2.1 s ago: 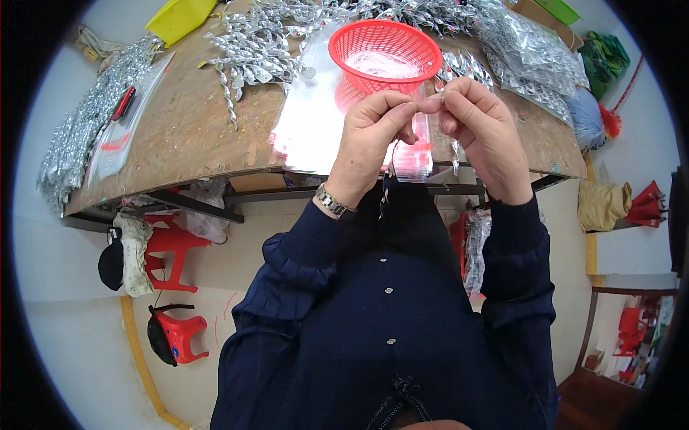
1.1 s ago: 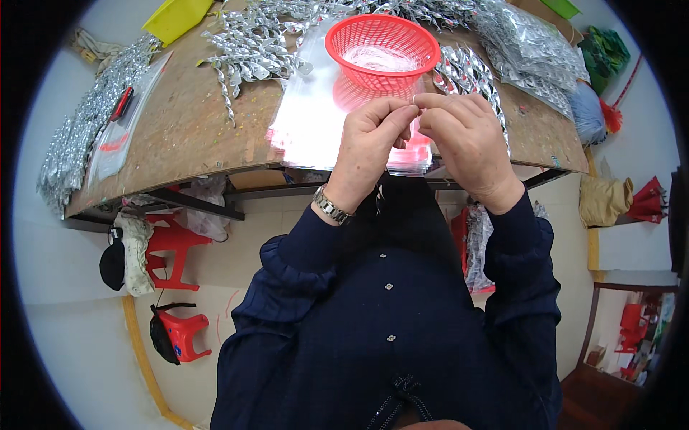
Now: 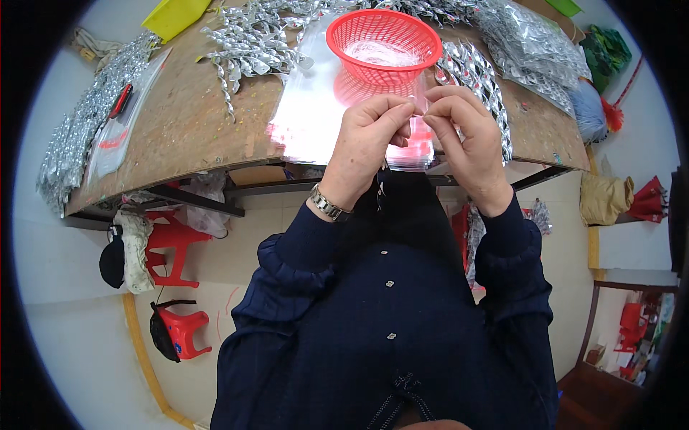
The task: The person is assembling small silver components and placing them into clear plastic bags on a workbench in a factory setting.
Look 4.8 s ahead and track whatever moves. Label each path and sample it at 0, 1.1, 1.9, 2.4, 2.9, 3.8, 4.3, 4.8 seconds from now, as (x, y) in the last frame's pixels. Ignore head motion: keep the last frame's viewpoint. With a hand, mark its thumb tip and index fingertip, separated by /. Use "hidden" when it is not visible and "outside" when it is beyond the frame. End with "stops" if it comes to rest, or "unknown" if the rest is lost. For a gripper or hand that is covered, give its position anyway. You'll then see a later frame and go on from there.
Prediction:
thin white string: (421, 112) (424, 114) (424, 113) (423, 113) (421, 116) (422, 119) (424, 118) (433, 120)
left hand: (406, 107)/(417, 111) (420, 121)/(428, 126) (417, 117)/(425, 120) (416, 119)/(424, 123) (415, 122)/(424, 123) (417, 126)/(423, 125) (416, 120)/(423, 125) (421, 125)/(427, 124)
right hand: (434, 117)/(437, 114) (435, 112)/(433, 112) (440, 118)/(437, 113) (438, 119)/(436, 112) (435, 122)/(436, 116) (435, 123)/(436, 119) (435, 120)/(433, 117) (450, 109)/(442, 108)

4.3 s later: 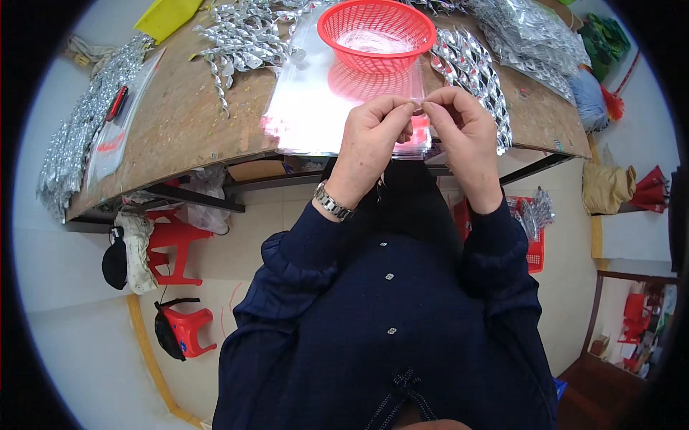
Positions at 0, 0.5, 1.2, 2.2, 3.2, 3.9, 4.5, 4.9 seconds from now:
silver spiral rod: (380, 183) (380, 184) (380, 184) (379, 179) (381, 181) (386, 178) (382, 175) (394, 181)
thin white string: (419, 104) (429, 106) (444, 108) (442, 102) (433, 114) (446, 114) (417, 119) (387, 91)
left hand: (410, 106)/(419, 112) (415, 111)/(422, 111) (418, 123)/(424, 127) (411, 114)/(419, 112) (418, 113)/(424, 114) (416, 126)/(425, 126) (396, 124)/(406, 112) (403, 92)/(419, 86)
right hand: (430, 106)/(428, 103) (445, 94)/(437, 93) (502, 73)/(497, 70) (498, 68)/(490, 56) (452, 113)/(447, 106) (481, 101)/(482, 104) (477, 122)/(471, 124) (451, 143)/(444, 144)

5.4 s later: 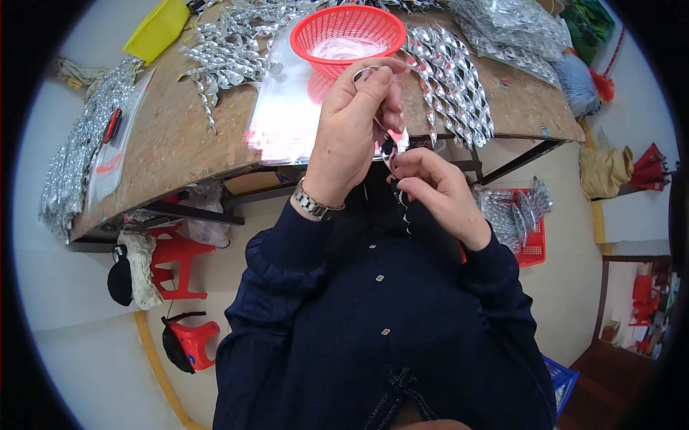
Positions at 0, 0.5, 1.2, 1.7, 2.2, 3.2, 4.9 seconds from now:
silver spiral rod: (397, 187) (464, 142) (456, 93) hidden hidden hidden hidden
thin white string: (367, 75) (432, 58) hidden hidden hidden hidden hidden
silver spiral rod: hidden hidden hidden hidden (243, 34) (294, 40) (333, 158)
left hand: (381, 71)/(404, 67) (422, 116)/(408, 72) (335, 150)/(343, 136) (269, 86)/(270, 78) (270, 43)/(262, 46) (289, 81)/(293, 82) (342, 141)/(350, 139)
right hand: (405, 180)/(397, 164) (463, 131)/(462, 142) (436, 69)/(446, 69) (448, 71)/(455, 70) (451, 122)/(450, 122) (464, 143)/(455, 129) (359, 46)/(361, 44)

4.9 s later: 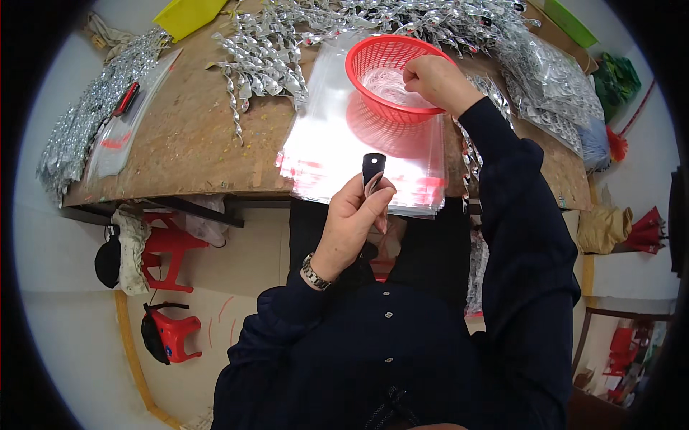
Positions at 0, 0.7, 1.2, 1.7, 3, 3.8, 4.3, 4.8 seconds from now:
silver spiral rod: (371, 206) (366, 203) (363, 195) (376, 182) (376, 208) (393, 214) (396, 216) (399, 217)
thin white string: (401, 84) (409, 73) (417, 68) (432, 98) (428, 148) stops
left hand: (384, 192)/(391, 189) (379, 187)/(386, 189) (377, 173)/(384, 174) (399, 148)/(402, 137) (401, 189)/(404, 190) (400, 175)/(418, 167) (407, 184)/(422, 170) (411, 187)/(424, 173)
right hand: (411, 84)/(412, 81) (413, 67)/(415, 65) (416, 56)/(417, 65) (442, 79)/(432, 90) (431, 187)/(431, 181) (442, 178)/(440, 178) (437, 176)/(437, 177) (437, 172)/(435, 174)

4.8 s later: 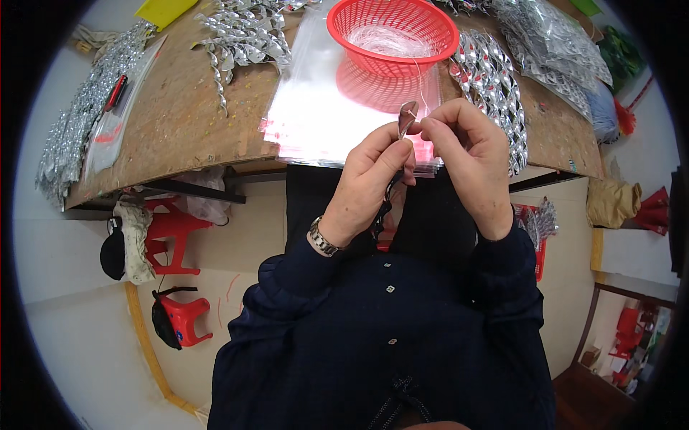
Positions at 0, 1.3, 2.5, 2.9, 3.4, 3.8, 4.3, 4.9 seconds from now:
silver spiral rod: (393, 177) (407, 164) (381, 166) (374, 167) (380, 182) (378, 205) stops
thin white string: (423, 101) (434, 107) (384, 123) (396, 122) (418, 139) (410, 136) (410, 150) (420, 151)
left hand: (403, 142)/(419, 129) (413, 131)/(425, 122) (282, 98)/(294, 94) (261, 77)/(274, 76) (355, 117)/(364, 116) (383, 128)/(387, 116) (398, 146)/(399, 133) (402, 157)/(409, 154)
right hand: (431, 125)/(430, 127) (447, 133)/(443, 131) (483, 170)/(472, 164) (521, 169)/(518, 153) (475, 144)/(471, 142) (428, 158)/(420, 134) (417, 161)/(411, 156) (425, 159)/(417, 135)

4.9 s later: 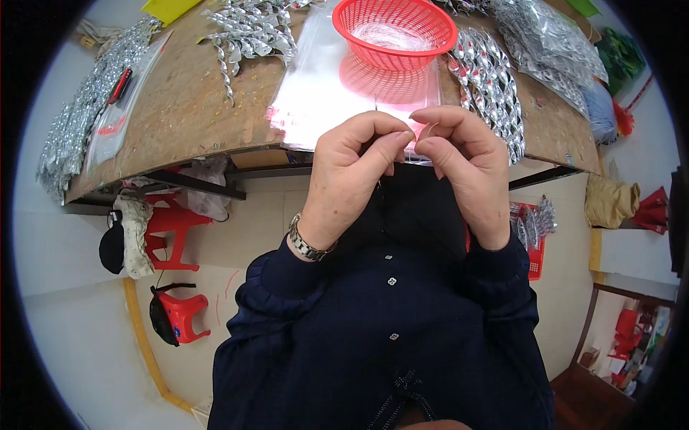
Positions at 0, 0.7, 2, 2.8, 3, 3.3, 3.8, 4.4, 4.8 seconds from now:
silver spiral rod: (379, 187) hidden hidden (384, 159) (383, 165) (380, 170) (384, 197) (384, 199) (382, 180)
thin white string: (421, 132) (419, 137) (429, 108) (427, 71) (431, 80) (430, 76) (440, 86) (444, 91) (450, 82)
left hand: (404, 137)/(410, 135) (406, 142)/(409, 139) (406, 109)/(413, 83) (411, 73)/(430, 79) (414, 83)/(428, 84) (414, 86)/(420, 90) (419, 94)/(420, 87) (425, 99)/(426, 91) (422, 90)/(426, 87)
right hand: (426, 140)/(418, 117) (423, 146)/(419, 125) (454, 107)/(451, 109) (444, 63)/(435, 66) (444, 69)/(431, 71) (489, 47)/(443, 66) (477, 67)/(446, 109) (460, 78)/(459, 99) (480, 71)/(468, 85)

